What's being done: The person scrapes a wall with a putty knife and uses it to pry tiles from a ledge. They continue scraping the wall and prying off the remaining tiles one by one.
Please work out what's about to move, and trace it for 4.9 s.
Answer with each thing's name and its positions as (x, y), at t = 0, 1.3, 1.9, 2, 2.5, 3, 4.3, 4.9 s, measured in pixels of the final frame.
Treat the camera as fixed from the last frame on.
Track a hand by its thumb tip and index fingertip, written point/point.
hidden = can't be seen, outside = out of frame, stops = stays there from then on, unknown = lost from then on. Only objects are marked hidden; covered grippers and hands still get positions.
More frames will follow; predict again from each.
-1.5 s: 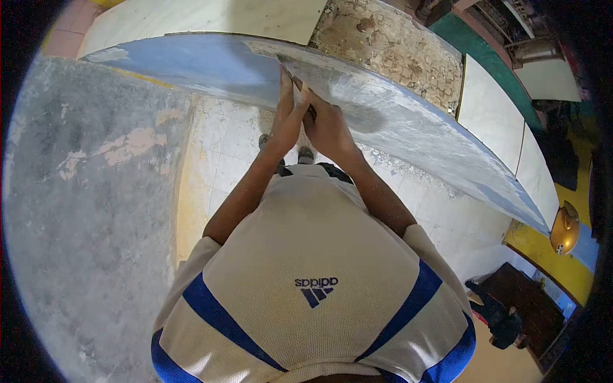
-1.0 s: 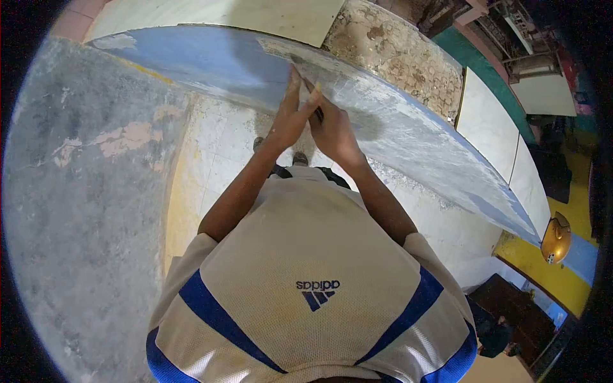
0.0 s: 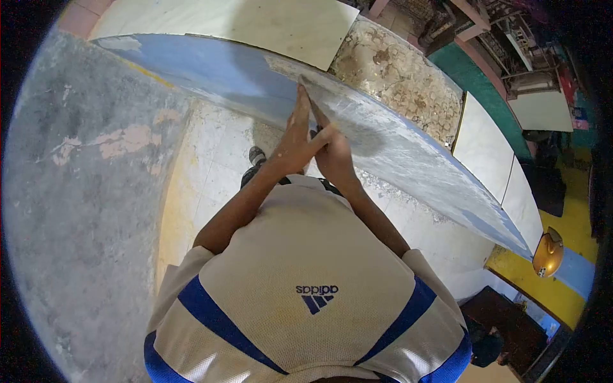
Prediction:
metal putty knife with black handle: (312, 105) (293, 101) (286, 103) (302, 104) (317, 120) (301, 107) (300, 104) (290, 107)
left hand: (331, 122)/(299, 85) (294, 113)/(275, 80) (286, 95)/(274, 77) (282, 96)/(280, 78) (334, 137)/(307, 100) (312, 125)/(291, 91) (306, 127)/(287, 85) (299, 128)/(280, 88)
right hand: (313, 132)/(313, 112) (293, 124)/(294, 93) (289, 122)/(289, 101) (303, 122)/(303, 95) (320, 135)/(320, 105) (303, 125)/(305, 96) (301, 129)/(302, 96) (291, 127)/(294, 95)

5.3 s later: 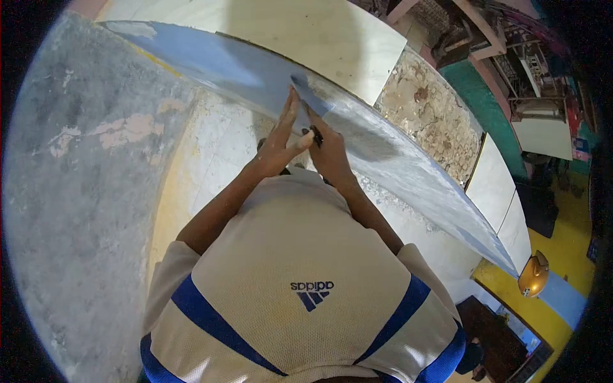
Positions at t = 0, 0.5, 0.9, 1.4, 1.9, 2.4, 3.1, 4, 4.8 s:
metal putty knife with black handle: (306, 114) (331, 131) (325, 124) (324, 128) (309, 120) (313, 121) (320, 104) (309, 113) (308, 115)
left hand: (317, 140)/(293, 92) (339, 162)/(323, 110) (335, 156)/(315, 105) (334, 160)/(313, 108) (308, 130)/(292, 93) (311, 110)/(309, 121) (312, 95)/(310, 99) (306, 105)/(302, 110) (306, 106)/(299, 113)
right hand: (308, 132)/(310, 102) (329, 150)/(335, 119) (323, 146)/(328, 114) (319, 149)/(327, 118) (303, 135)/(310, 110) (308, 123)/(312, 115) (310, 105)/(318, 96) (302, 116)/(308, 108) (301, 118)/(306, 111)

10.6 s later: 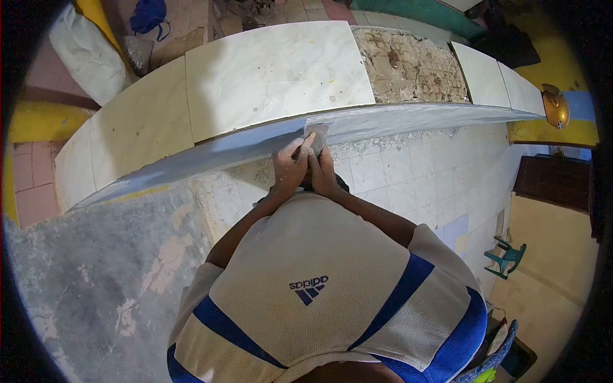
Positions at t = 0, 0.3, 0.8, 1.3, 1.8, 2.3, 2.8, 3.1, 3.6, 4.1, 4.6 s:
metal putty knife with black handle: (315, 144) (316, 141) (315, 142) (315, 141) (312, 125) (293, 160) (358, 155) (377, 144) (374, 145) (378, 146) (363, 145)
left hand: (309, 141)/(307, 147) (309, 138)/(308, 140) (310, 139)/(309, 142) (310, 139)/(309, 143) (304, 128)/(303, 134) (281, 154)/(284, 162) (295, 158)/(284, 152) (391, 152)/(355, 128) (386, 150)/(350, 130) (388, 152)/(348, 132) (379, 152)/(337, 133)
right hand: (310, 150)/(306, 141) (308, 147)/(305, 135) (310, 149)/(307, 137) (308, 148)/(305, 138) (304, 137)/(303, 127) (297, 183)/(292, 171) (365, 171)/(355, 150) (388, 161)/(380, 142) (384, 160)/(375, 140) (388, 161)/(380, 143) (377, 160)/(368, 142)

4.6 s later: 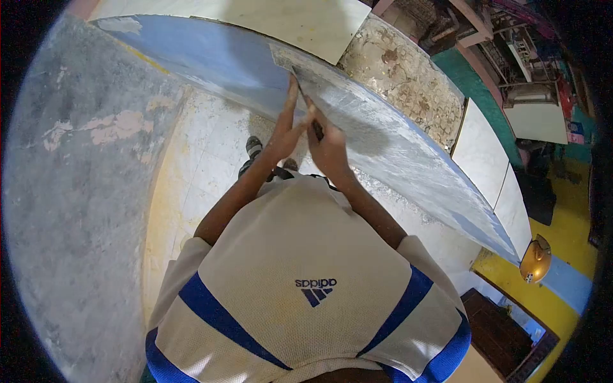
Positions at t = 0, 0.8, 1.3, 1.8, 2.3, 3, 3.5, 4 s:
metal putty knife with black handle: (307, 103) (303, 104) (304, 104) (302, 104) (320, 114) (322, 120) (312, 111) (291, 100)
left hand: (317, 118)/(294, 80) (307, 117)/(289, 77) (299, 117)/(283, 77) (303, 114)/(288, 78) (318, 131)/(306, 90) (325, 129)/(307, 91) (314, 117)/(293, 85) (299, 104)/(279, 77)
right hand: (312, 127)/(313, 102) (301, 121)/(303, 98) (305, 122)/(306, 101) (303, 124)/(304, 99) (321, 133)/(323, 112) (321, 131)/(321, 107) (311, 128)/(312, 99) (293, 117)/(293, 92)

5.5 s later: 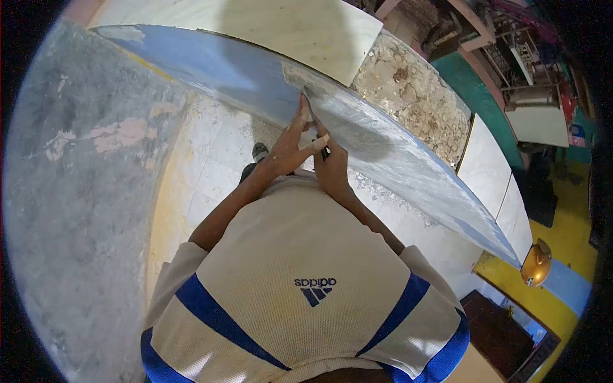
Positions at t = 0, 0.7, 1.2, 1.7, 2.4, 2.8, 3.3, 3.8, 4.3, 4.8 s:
metal putty knife with black handle: (315, 124) (324, 136) (304, 124) (290, 105) (327, 141) (315, 122) (305, 118) (332, 138) (318, 124) (312, 124)
left hand: (325, 140)/(300, 97) (332, 150)/(311, 105) (315, 141)/(293, 96) (297, 115)/(283, 91) (339, 158)/(318, 117) (333, 141)/(302, 102) (315, 131)/(287, 93) (340, 151)/(320, 112) (334, 147)/(306, 102) (327, 141)/(303, 98)
right hand: (313, 144)/(315, 121) (321, 153)/(326, 128) (303, 143)/(307, 117) (296, 125)/(291, 104) (327, 157)/(333, 134) (316, 147)/(319, 120) (305, 137)/(306, 113) (332, 157)/(337, 130) (318, 144)/(321, 119) (312, 143)/(317, 118)

